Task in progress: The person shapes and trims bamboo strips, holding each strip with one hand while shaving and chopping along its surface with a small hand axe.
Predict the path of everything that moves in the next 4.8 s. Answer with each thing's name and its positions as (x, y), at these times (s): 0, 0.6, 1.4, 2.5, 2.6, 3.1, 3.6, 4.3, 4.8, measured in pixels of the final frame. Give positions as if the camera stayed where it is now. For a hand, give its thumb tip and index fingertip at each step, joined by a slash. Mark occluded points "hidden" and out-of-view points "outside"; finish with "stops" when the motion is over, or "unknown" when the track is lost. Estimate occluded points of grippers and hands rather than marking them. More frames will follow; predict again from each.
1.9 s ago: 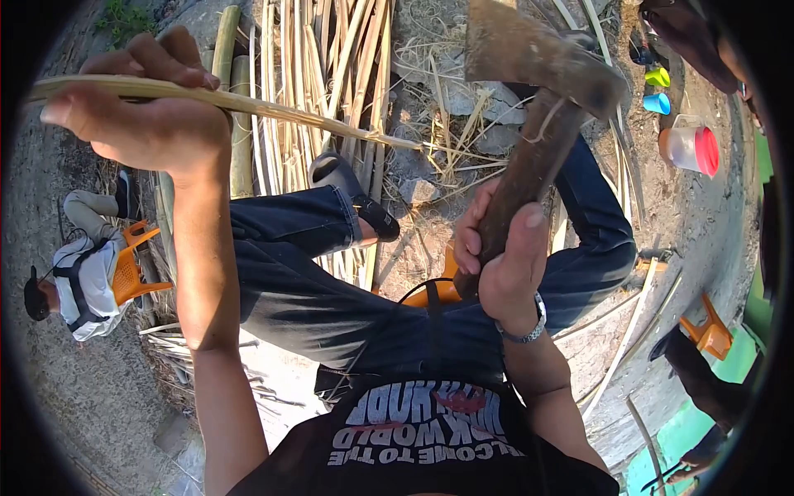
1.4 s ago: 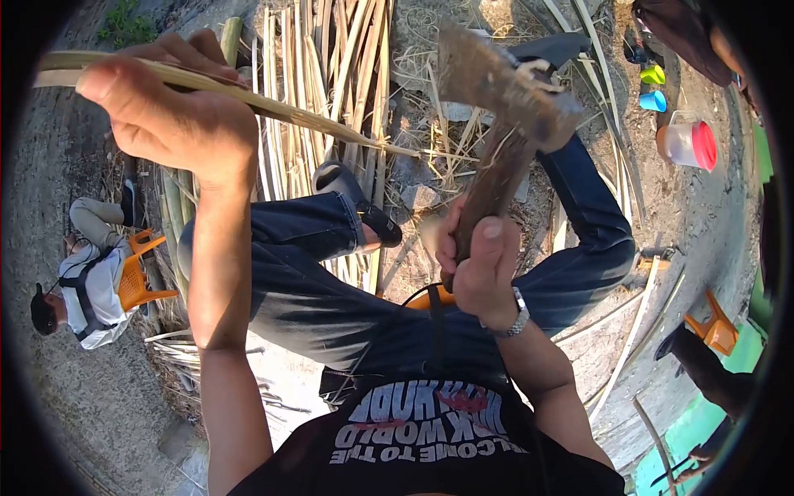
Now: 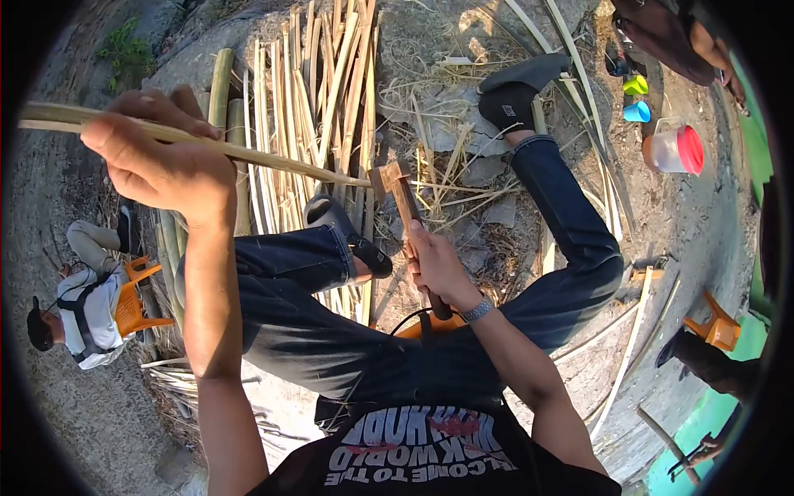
small hand axe with wooden handle: (407, 213) (440, 181) (432, 201) (414, 166) (381, 207) (385, 214) (408, 213) (385, 206) (387, 218)
long split bamboo strip: (217, 148) (249, 156) (266, 162) (228, 157) (221, 154) (207, 156) (203, 164) (213, 150) (215, 161)
left hand: (83, 142)/(161, 94) (93, 132)/(169, 64) (85, 147)/(160, 123) (88, 137)/(151, 123) (87, 140)/(154, 123) (87, 139)/(145, 121) (87, 146)/(145, 120) (93, 132)/(143, 119) (84, 168)/(157, 130)
right hand: (406, 223)/(411, 249) (433, 219)/(421, 248) (433, 243)/(412, 272) (399, 212)/(396, 243) (385, 236)/(386, 259) (386, 222)/(394, 252) (405, 208)/(413, 237) (386, 229)/(391, 247) (387, 225)/(398, 243)

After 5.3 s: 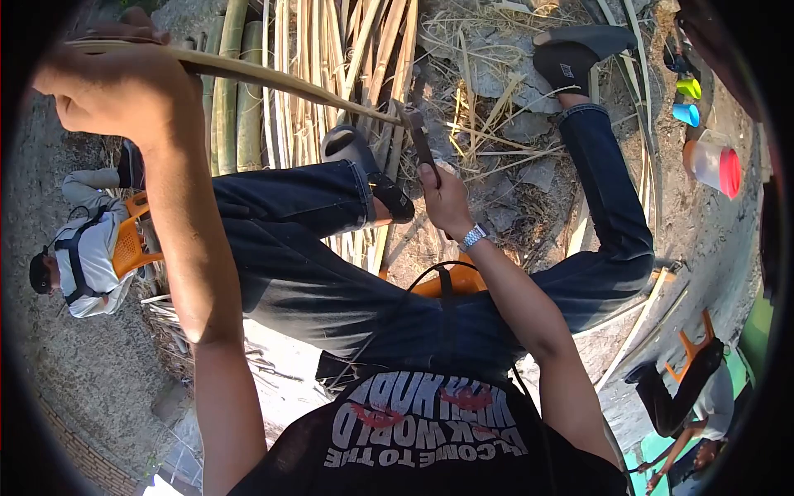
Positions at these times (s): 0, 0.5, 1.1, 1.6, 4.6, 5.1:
small hand axe with wooden handle: (424, 154) (436, 148) (448, 137) (458, 135) hidden (477, 125)
long split bamboo strip: (223, 67) (219, 69) (228, 73) (264, 74) hidden (300, 134)
right hand: (420, 156)/(425, 178) (431, 151)/(439, 181) (446, 134)/(446, 165) (454, 146)/(451, 174) unknown

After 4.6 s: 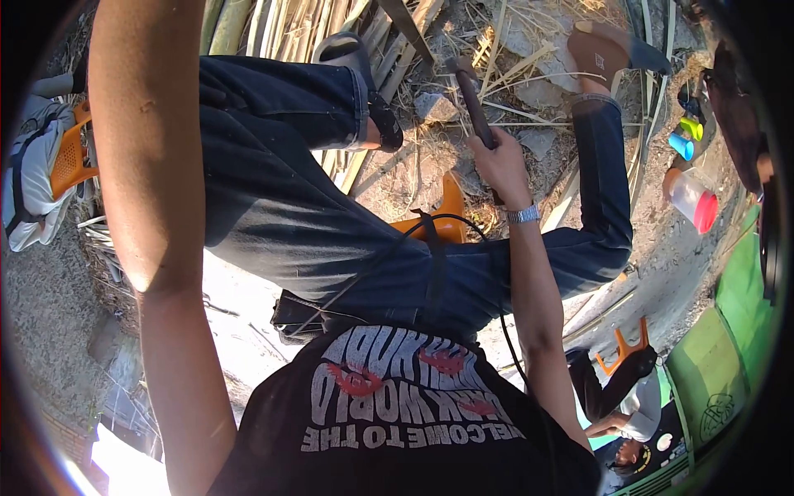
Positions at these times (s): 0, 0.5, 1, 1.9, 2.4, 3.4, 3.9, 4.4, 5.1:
small hand axe with wooden handle: hidden (529, 73) (495, 77) (490, 90) (461, 80) (489, 82) (442, 92) (451, 88) (496, 78)

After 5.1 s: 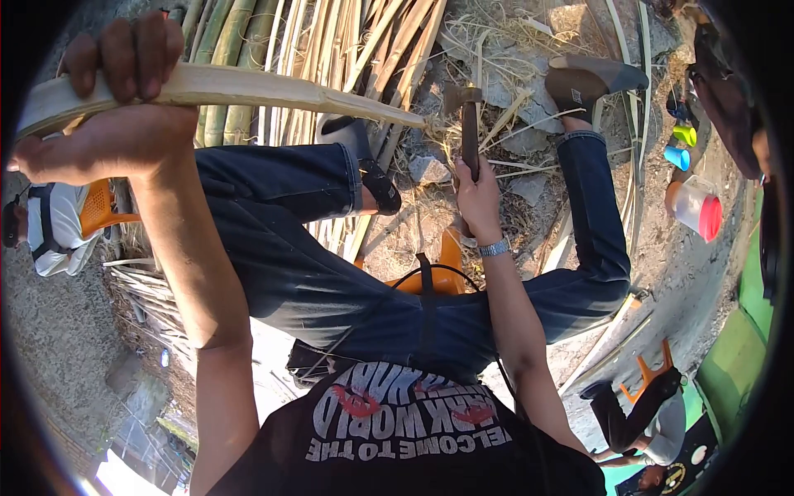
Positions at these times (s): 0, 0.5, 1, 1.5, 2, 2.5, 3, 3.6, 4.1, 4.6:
small hand axe with wooden handle: (470, 139) (441, 153) (471, 126) (464, 194) (459, 186) (487, 178) (471, 176) (469, 167) (468, 169) (477, 155)
long split bamboo strip: (223, 87) (224, 88) (223, 86) (216, 91) (210, 92) hidden hidden (182, 104) (174, 101) (204, 70)
right hand: (461, 154)/(458, 162) (442, 151)/(448, 163) (481, 141)/(456, 157) (477, 221)/(469, 189) (468, 188)/(478, 175) (525, 170)/(513, 197) (506, 148)/(494, 171) (493, 175)/(503, 164) (471, 193)/(481, 198) (481, 191)/(470, 186)

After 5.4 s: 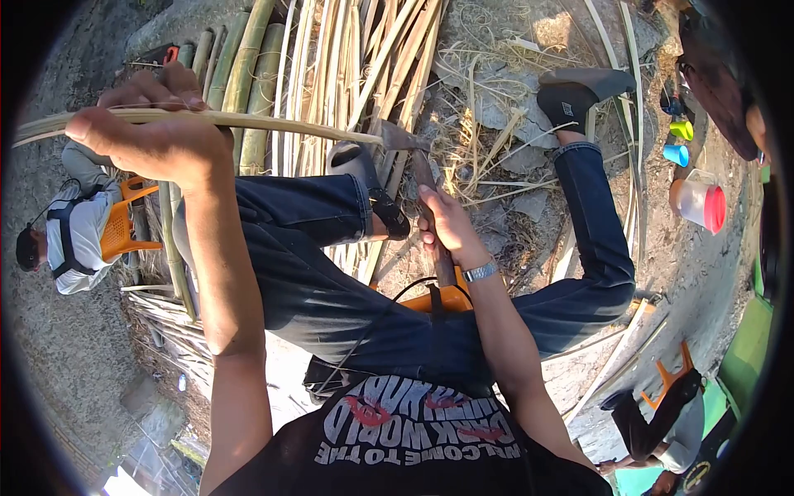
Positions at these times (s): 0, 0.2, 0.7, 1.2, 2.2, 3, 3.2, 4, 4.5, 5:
small hand axe with wooden handle: (424, 180) (426, 179) (518, 154) (456, 206) (437, 161) (643, 159) (459, 164) (559, 71) (616, 64) (600, 123)
long split bamboo strip: (217, 119) (235, 114) (243, 103) (220, 109) (243, 69) (298, 42) (236, 56) (359, 14) (541, 63) (375, 24)
left hand: (66, 138)/(154, 109) (73, 127)/(169, 104) (83, 98)/(172, 83) (57, 162)/(151, 62) unknown
right hand: (423, 185)/(423, 200) (427, 184)/(425, 198) (478, 203)/(488, 172) (453, 219)/(460, 222) (446, 188)/(443, 189) (633, 239)/(551, 194) (453, 186)/(443, 194) (652, 18)/outside unknown

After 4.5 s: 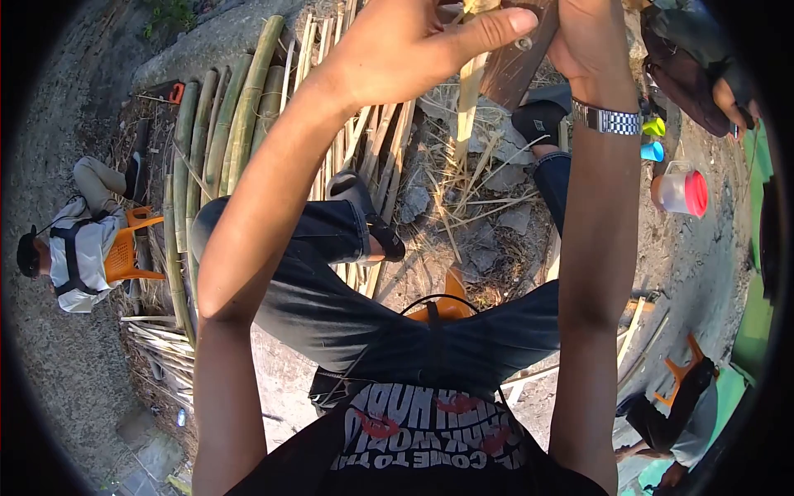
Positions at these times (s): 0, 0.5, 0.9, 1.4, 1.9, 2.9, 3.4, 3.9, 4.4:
small hand axe with wooden handle: (519, 56) (538, 110) (531, 124) (607, 134) (573, 143) (504, 159) (465, 164) (429, 216) (418, 193)
long split bamboo strip: (471, 68) (371, 56) (378, 63) (417, 49) (424, 63) (341, 48) (341, 66) (309, 75) (289, 79)
left hand: (513, 8)/outside outside outside outside outside outside/(295, 6) (205, 20)/(302, 35) (179, 39)/(256, 51) (167, 46)/(233, 53)
right hand: outside (543, 114)/(518, 135) (550, 138)/(508, 168) (613, 150)/(550, 177) (561, 157)/(508, 179) (510, 168)/(484, 187) (471, 166)/(451, 195) (427, 193)/(422, 215) (415, 186)/(416, 208)

